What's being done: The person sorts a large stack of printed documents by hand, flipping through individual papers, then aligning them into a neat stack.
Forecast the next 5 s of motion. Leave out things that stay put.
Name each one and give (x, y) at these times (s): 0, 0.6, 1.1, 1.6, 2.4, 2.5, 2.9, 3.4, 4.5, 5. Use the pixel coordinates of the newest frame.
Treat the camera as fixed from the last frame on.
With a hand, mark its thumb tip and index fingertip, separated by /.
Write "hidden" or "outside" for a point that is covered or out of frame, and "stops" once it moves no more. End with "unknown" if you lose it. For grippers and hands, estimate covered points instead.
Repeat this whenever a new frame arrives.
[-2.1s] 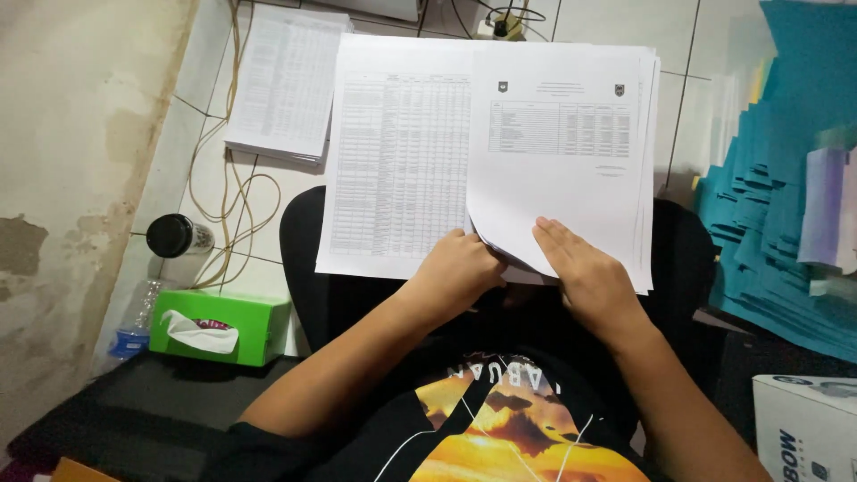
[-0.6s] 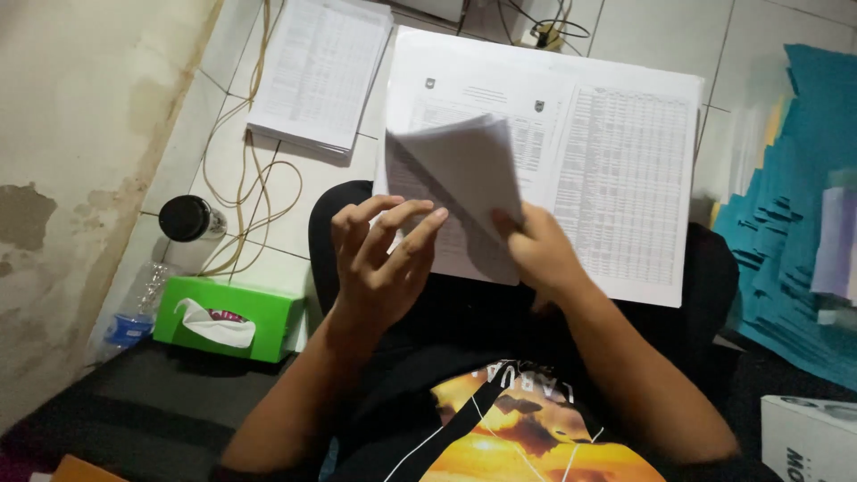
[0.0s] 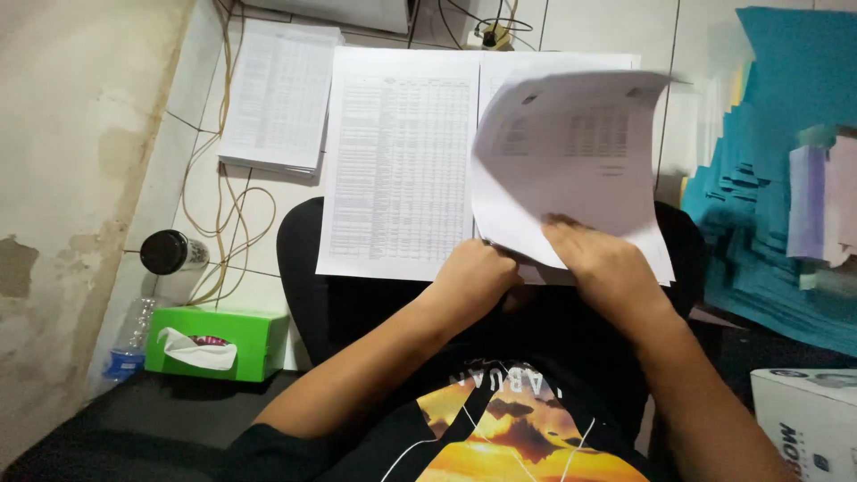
bundle of printed documents with crest cover page: (568, 171) (539, 174) (397, 165) (469, 136) (548, 224) (564, 233) (554, 230) (574, 179) (535, 217) (526, 220)
left hand: (507, 276)/(505, 282) (403, 253)/(400, 236) (353, 263)/(342, 271) (307, 148)/(200, 119) (398, 233)/(324, 221) (394, 220)/(401, 200) (400, 213)/(427, 194) (396, 215)/(397, 186) (387, 226)/(410, 210) (388, 222)/(330, 167)
right hand: (557, 246)/(541, 228) (584, 235)/(576, 223) (392, 257)/(382, 231) (548, 181)/(553, 171) (657, 264)/(719, 213) (673, 271)/(791, 249) (657, 245)/(683, 204) (692, 222)/(708, 189) (641, 218)/(684, 195) (651, 215)/(808, 164)

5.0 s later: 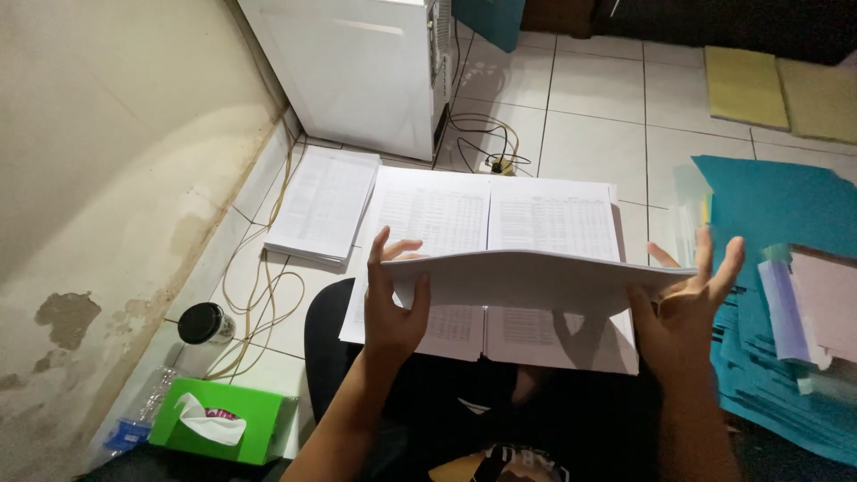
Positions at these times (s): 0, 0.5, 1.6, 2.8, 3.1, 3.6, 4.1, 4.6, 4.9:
bundle of printed documents with crest cover page: (533, 280) (535, 273) (551, 280) (524, 198) (490, 167) (303, 166) (318, 182) (324, 191) (323, 187)
left hand: (424, 276)/(386, 230) (422, 268)/(420, 243) (432, 276)/(441, 269) (423, 261)/(429, 254) (447, 305)/(425, 309) (297, 258)/(302, 272) (307, 236)/(301, 244) (306, 239)/(306, 243) (304, 225)/(269, 239)
right hand: (634, 285)/(742, 245) (625, 290)/(629, 262) (668, 307)/(727, 237) (549, 265)/(550, 252) (527, 240)/(534, 213) (485, 208)/(494, 217) (492, 227)/(502, 238) stops

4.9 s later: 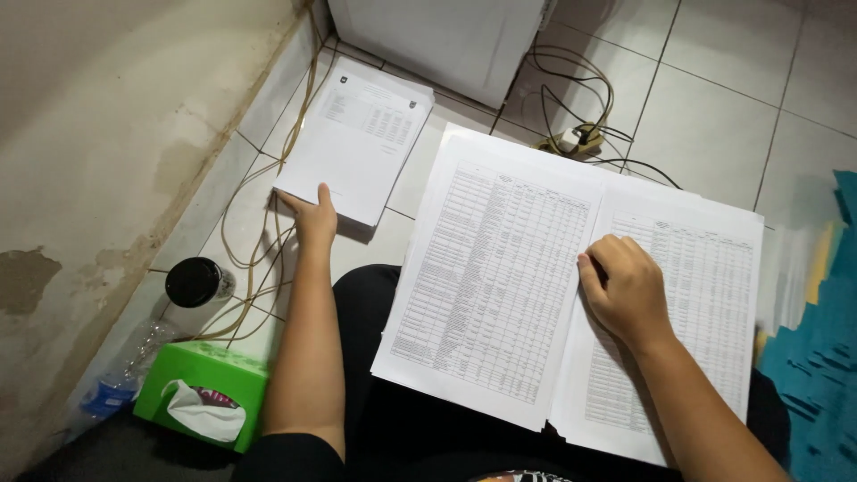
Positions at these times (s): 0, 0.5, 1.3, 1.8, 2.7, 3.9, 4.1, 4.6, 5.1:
bundle of printed documents with crest cover page: (356, 141) (373, 180) (358, 140) (354, 134) (356, 127) (728, 368) (709, 357) (734, 344) (689, 379)
left hand: (326, 186)/(279, 195) (437, 294)/(437, 262) (344, 217)/(351, 212) (331, 203)/(329, 212) (345, 174)/(338, 194) (559, 369)/(564, 299) (600, 390)/(556, 281) (602, 336)/(598, 286) (566, 360)/(529, 270)
right hand: (582, 254)/(588, 267) (586, 254)/(593, 266) (596, 258)/(603, 274) (598, 255)/(606, 270) (596, 258)/(602, 273) (842, 418)/outside (777, 412)/(813, 376) (774, 384)/(819, 360) (797, 411)/(800, 373)

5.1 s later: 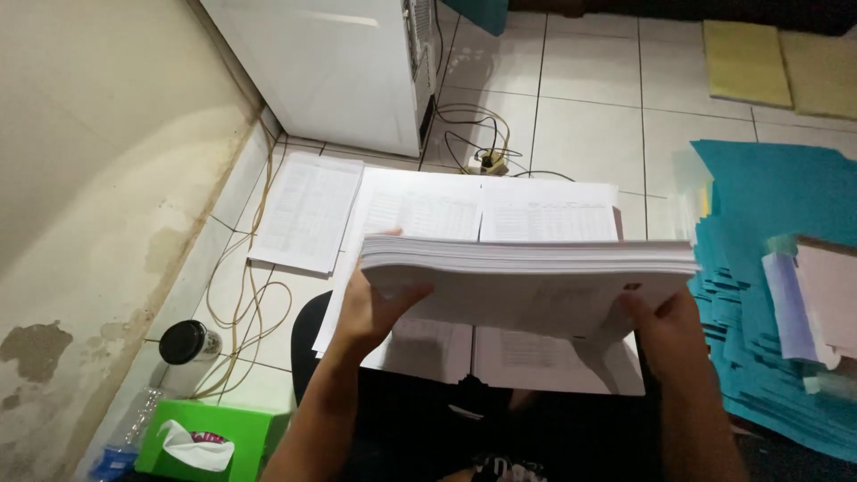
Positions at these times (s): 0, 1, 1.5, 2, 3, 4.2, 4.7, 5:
bundle of printed documents with crest cover page: (529, 288) (534, 256) (523, 270) (522, 286) (508, 268) (533, 300) (623, 220) (596, 228)
left hand: (428, 288)/(397, 237) (444, 272)/(433, 232) (422, 265)/(400, 251) (408, 285)/(389, 238) (416, 270)/(390, 248) (522, 297)/(524, 281) (494, 247)/(459, 248) (493, 247)/(477, 226)
right hand: (629, 300)/(631, 275) (598, 284)/(618, 254) (599, 284)/(623, 260) (627, 321)/(643, 266) (593, 286)/(611, 247) (612, 332)/(645, 378) (633, 263)/(676, 205) (643, 265)/(680, 217)

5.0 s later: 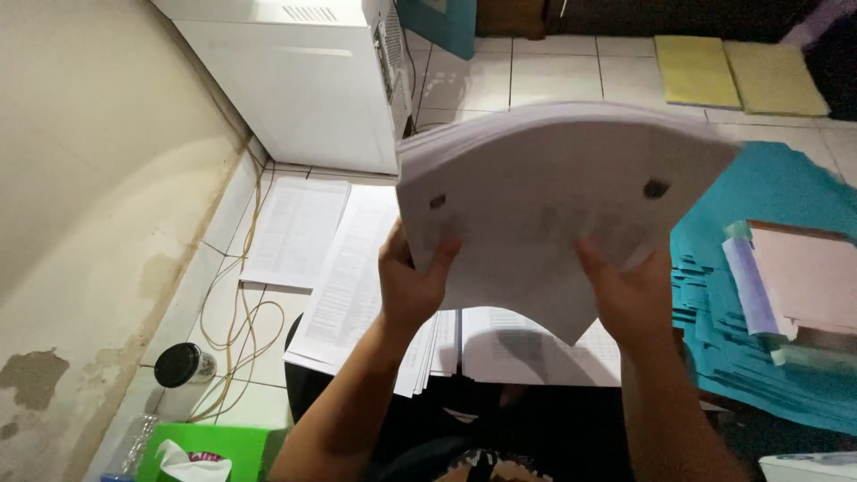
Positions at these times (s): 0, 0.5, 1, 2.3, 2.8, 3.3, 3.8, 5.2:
bundle of printed documents with crest cover page: (549, 214) (546, 221) (549, 254) (538, 237) (536, 247) (570, 206) (560, 219) (558, 219)
left hand: (459, 237)/(444, 219) (474, 239)/(462, 225) (473, 270)/(465, 260) (490, 272)/(477, 233) (473, 246)/(444, 201) (476, 263)/(469, 220) (497, 254)/(487, 215) (487, 243)/(483, 213)
right hand: (594, 245)/(622, 200) (583, 265)/(593, 245) (588, 282)/(591, 269) (548, 264)/(553, 241) (580, 269)/(586, 251) (592, 277)/(593, 254) (564, 263)/(569, 243) (566, 252)/(583, 250)

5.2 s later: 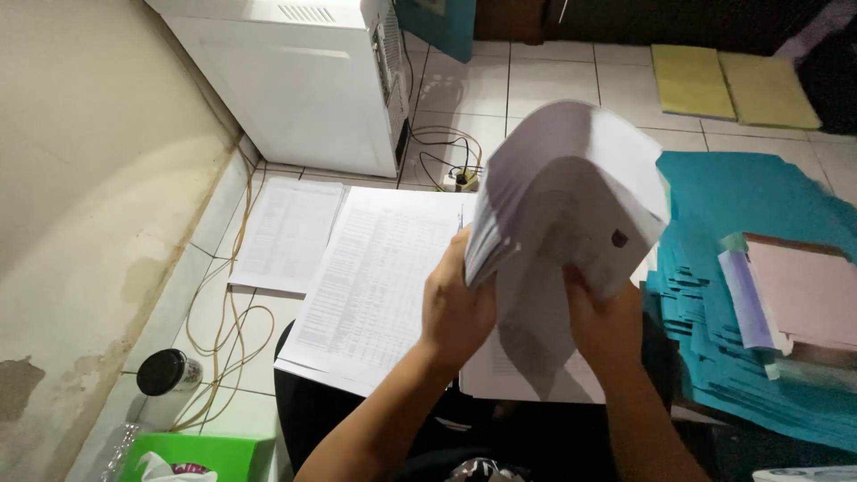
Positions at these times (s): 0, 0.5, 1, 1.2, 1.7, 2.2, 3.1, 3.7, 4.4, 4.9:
bundle of printed documents with crest cover page: (562, 234) (567, 277) (561, 266) (562, 263) (525, 280) (530, 285) (536, 308) (614, 248) (613, 222) (575, 255)
left hand: (490, 258)/(486, 228) (484, 269)/(454, 201) (489, 270)/(474, 241) (483, 290)/(474, 266) (504, 258)/(484, 251) (504, 265)/(485, 245) (493, 265)/(485, 232) (527, 259)/(467, 182) (515, 252)/(501, 208) (495, 265)/(473, 203)
right hand: (568, 267)/(584, 265) (614, 300)/(647, 252) (603, 281)/(618, 261) (577, 299)/(586, 289) (552, 264)/(565, 270) (559, 266)/(571, 254) (555, 280)/(562, 262) (639, 290)/(682, 240) (607, 268)/(625, 245) (610, 265)/(624, 250)

